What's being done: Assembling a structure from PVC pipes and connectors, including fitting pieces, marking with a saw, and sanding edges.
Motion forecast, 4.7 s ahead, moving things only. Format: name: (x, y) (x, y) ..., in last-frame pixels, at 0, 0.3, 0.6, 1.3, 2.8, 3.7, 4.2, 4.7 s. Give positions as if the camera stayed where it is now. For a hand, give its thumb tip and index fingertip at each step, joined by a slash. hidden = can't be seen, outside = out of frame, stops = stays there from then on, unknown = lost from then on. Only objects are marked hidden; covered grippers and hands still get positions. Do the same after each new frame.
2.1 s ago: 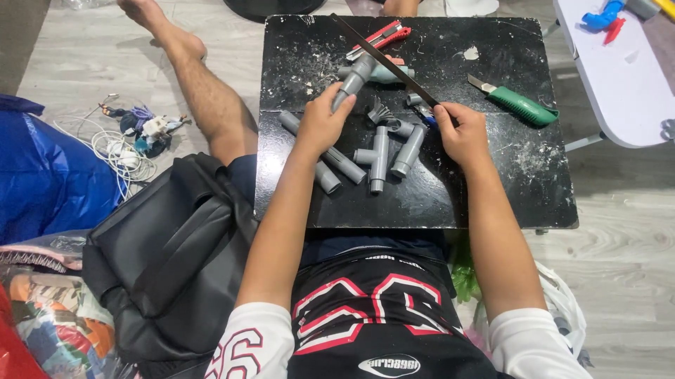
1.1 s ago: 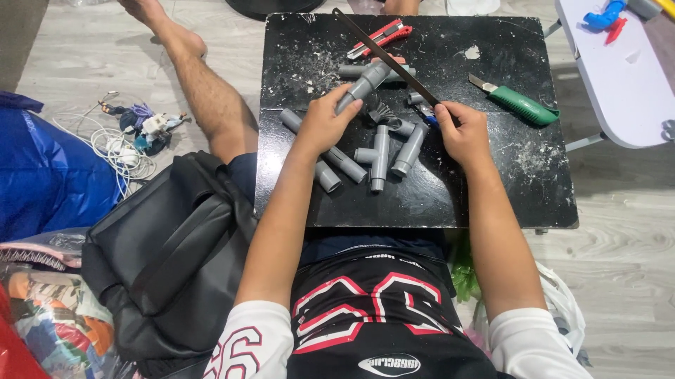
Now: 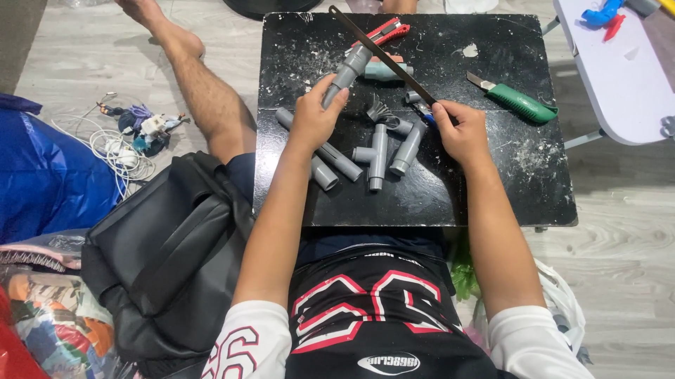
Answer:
long flat metal file: (386, 58) (388, 58) (386, 58) (386, 60) (407, 57) (402, 54) (407, 52) (435, 51)
right hand: (436, 107)/(430, 106) (436, 107)/(430, 106) (435, 106)/(429, 105) (435, 106)/(429, 107) (441, 102)/(432, 109) (442, 102)/(429, 110) (446, 101)/(434, 107) (458, 96)/(469, 96)

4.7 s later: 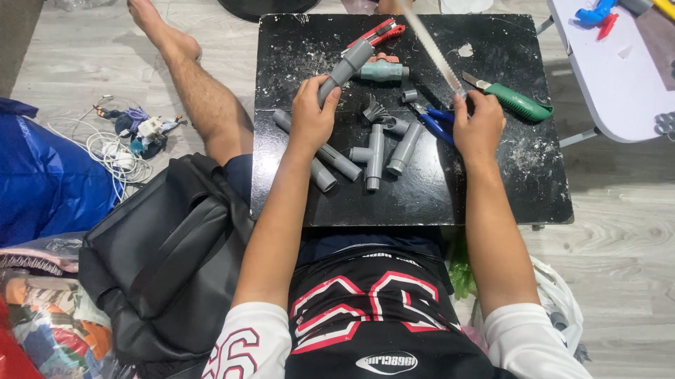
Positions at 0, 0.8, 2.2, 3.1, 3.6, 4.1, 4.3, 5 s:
gray PVC pipe with wide coupling: (345, 71) (345, 77) (335, 74) (336, 72) (345, 82) (339, 77) (340, 77) (349, 94)
long flat metal file: (432, 51) (380, 68) (380, 65) (380, 68) (379, 69) (380, 69) (380, 71) (378, 79)
left hand: (338, 87)/(331, 81) (340, 92)/(338, 93) (327, 85)/(328, 89) (325, 83)/(330, 90) (334, 91)/(336, 98) (328, 86)/(331, 91) (331, 88)/(332, 93) (341, 98)/(339, 102)
right hand: (455, 96)/(467, 96) (422, 109)/(420, 108) (424, 110)/(421, 105) (423, 112)/(422, 107) stops

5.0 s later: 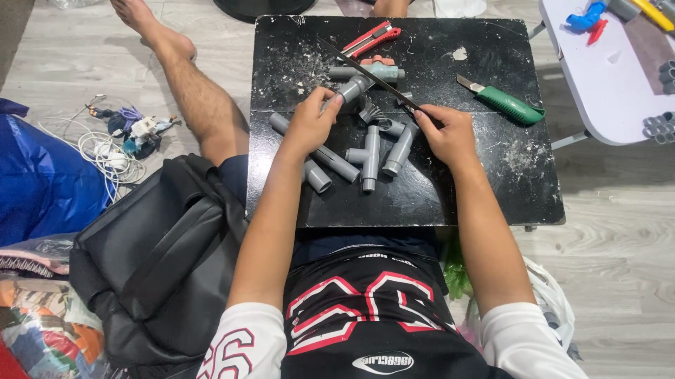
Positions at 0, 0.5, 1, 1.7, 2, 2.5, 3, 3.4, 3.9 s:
gray PVC pipe with wide coupling: (346, 94) (344, 90) (345, 91) (342, 84) (345, 87) (340, 81) (328, 72) (339, 79) (339, 75)
long flat metal file: (376, 79) (375, 78) (375, 80) (376, 71) (373, 71) (376, 67) (377, 68) (376, 64) (376, 61)
left hand: (338, 98)/(336, 103) (336, 96)/(334, 100) (337, 97)/(333, 101) (333, 93)/(332, 95) (335, 95)/(333, 100) (329, 91)/(330, 93) (318, 83)/(320, 86) (331, 88)/(331, 90) (329, 85)/(331, 88)

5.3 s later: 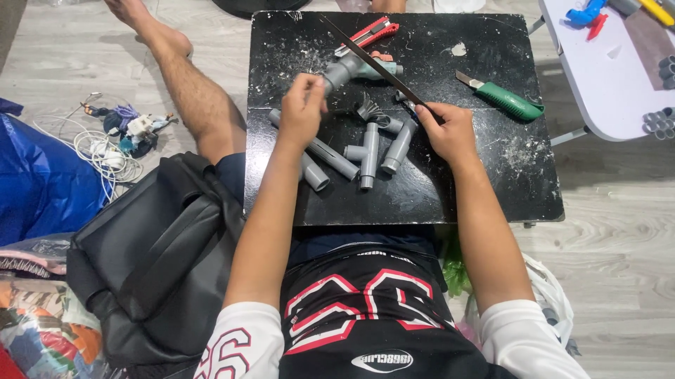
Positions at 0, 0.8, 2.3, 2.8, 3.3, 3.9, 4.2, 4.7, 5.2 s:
gray PVC pipe with wide coupling: (334, 78) (339, 72) (327, 65) (316, 66) (315, 65) (331, 67) (332, 73) stops
long flat metal file: (376, 64) (374, 65) (377, 64) (374, 66) (373, 66) (415, 74) (443, 51) (413, 58) (406, 56)
left hand: (320, 81)/(326, 87) (336, 90)/(329, 77) (315, 81)/(313, 65) (301, 76)/(302, 75) (307, 80)/(302, 76) (324, 96)/(320, 75) (328, 97)/(325, 79) (327, 98)/(327, 82) (328, 99)/(327, 84)
right hand: (418, 109)/(417, 110) (419, 109)/(417, 109) (422, 111)/(421, 104) (417, 110)/(416, 109) (416, 108)/(415, 109) (424, 108)/(425, 110) (439, 95)/(441, 117) (420, 105)/(427, 119) (421, 103)/(433, 121)

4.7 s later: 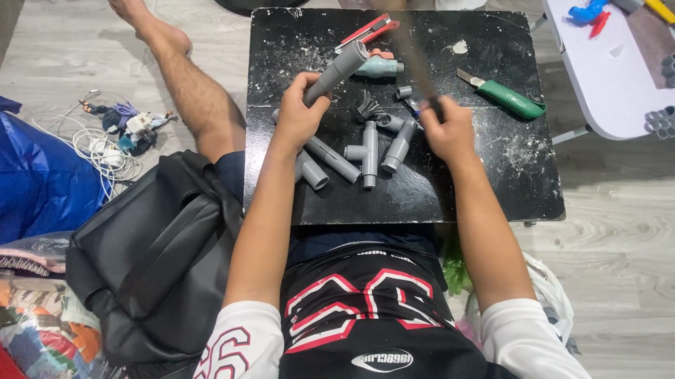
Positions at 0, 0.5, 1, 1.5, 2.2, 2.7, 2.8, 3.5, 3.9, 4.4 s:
long flat metal file: (415, 58) (408, 56) (381, 55) (428, 53) (377, 58) (437, 51) (382, 54) (403, 55) (398, 53) (412, 84)
right hand: (421, 105)/(428, 119) (422, 102)/(434, 121) (413, 113)/(430, 127) (429, 101)/(440, 123) (413, 114)/(430, 129) (431, 100)/(438, 120) (416, 113)/(433, 128) (424, 108)/(430, 117) (423, 110)/(429, 110) (453, 96)/(459, 96)

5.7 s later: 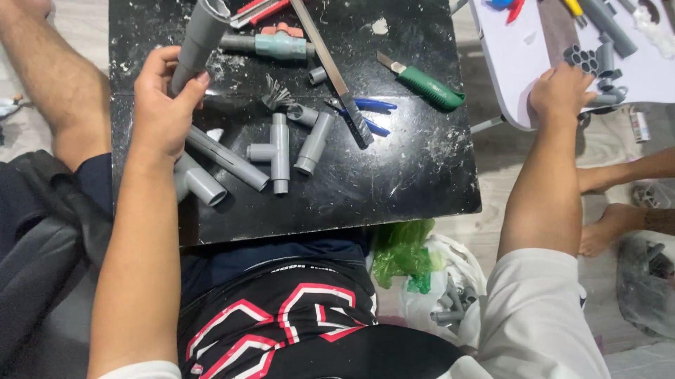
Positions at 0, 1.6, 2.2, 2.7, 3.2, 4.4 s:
gray PVC pipe with wide coupling: (198, 44) (193, 42) (168, 49) (158, 47) (144, 42) (161, 49)
reddish-brown sandpaper sheet: (559, 32) hidden (407, 166) (378, 196) (368, 197) (337, 196)
left hand: (205, 83)/(192, 54) (195, 84)/(182, 52) (179, 84)/(163, 58) (166, 85)/(152, 61) (155, 83)/(144, 60) (169, 80)/(158, 62)

